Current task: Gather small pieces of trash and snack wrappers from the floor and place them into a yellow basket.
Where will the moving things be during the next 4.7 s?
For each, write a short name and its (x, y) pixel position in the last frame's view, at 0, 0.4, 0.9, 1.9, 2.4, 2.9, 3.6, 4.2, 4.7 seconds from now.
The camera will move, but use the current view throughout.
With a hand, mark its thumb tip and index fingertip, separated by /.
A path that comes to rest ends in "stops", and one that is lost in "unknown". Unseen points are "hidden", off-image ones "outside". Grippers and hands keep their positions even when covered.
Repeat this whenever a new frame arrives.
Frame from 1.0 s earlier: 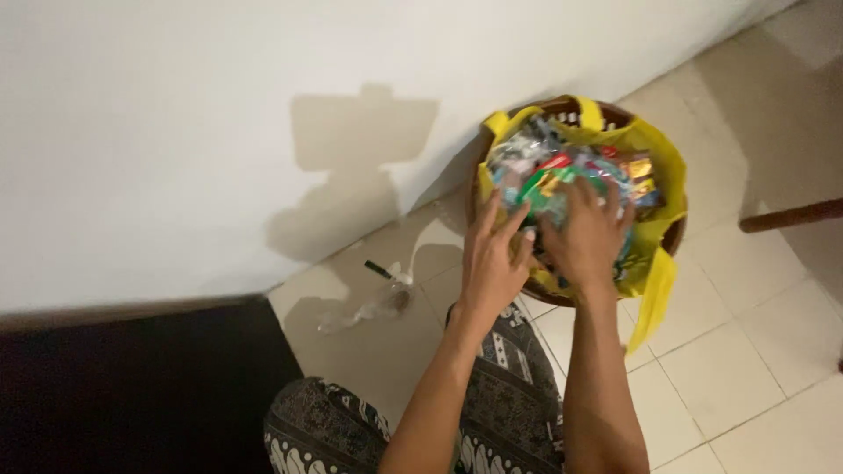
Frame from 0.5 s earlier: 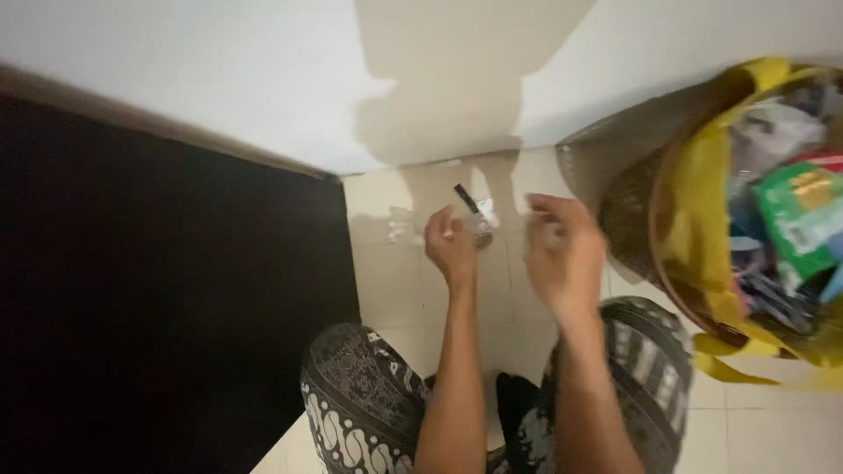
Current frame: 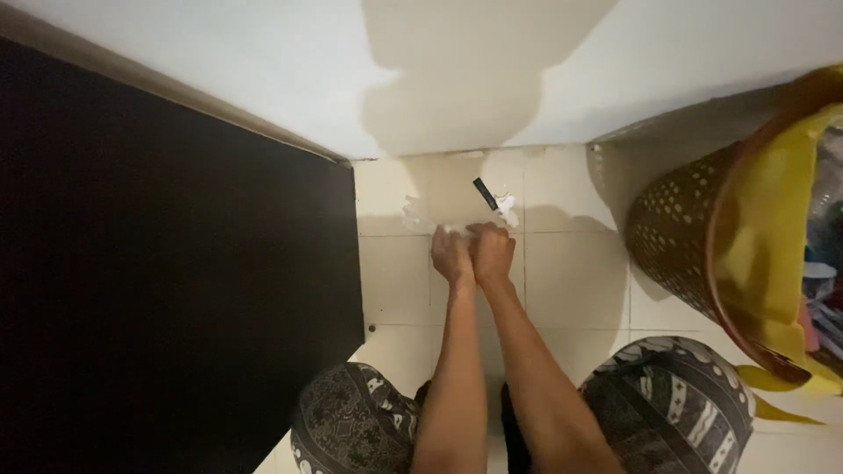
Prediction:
clear plastic bag: (454, 230) (547, 215) outside outside stops
black wrapper strip: (485, 194) (485, 194) (485, 194) (485, 194) (498, 186) (530, 200) hidden hidden hidden
left hand: (453, 233)/(439, 227) (512, 199)/(522, 196) outside (490, 218)/(489, 216) (491, 193)/(494, 191) (510, 197)/(513, 203) outside (502, 215)/(500, 200) (518, 208)/(515, 203)
right hand: (473, 243)/(471, 229) (573, 235)/(574, 209) outside (551, 221)/(555, 208) (504, 201)/(509, 196) (530, 218)/(535, 218) outside (525, 238)/(541, 222) (526, 214)/(529, 213)

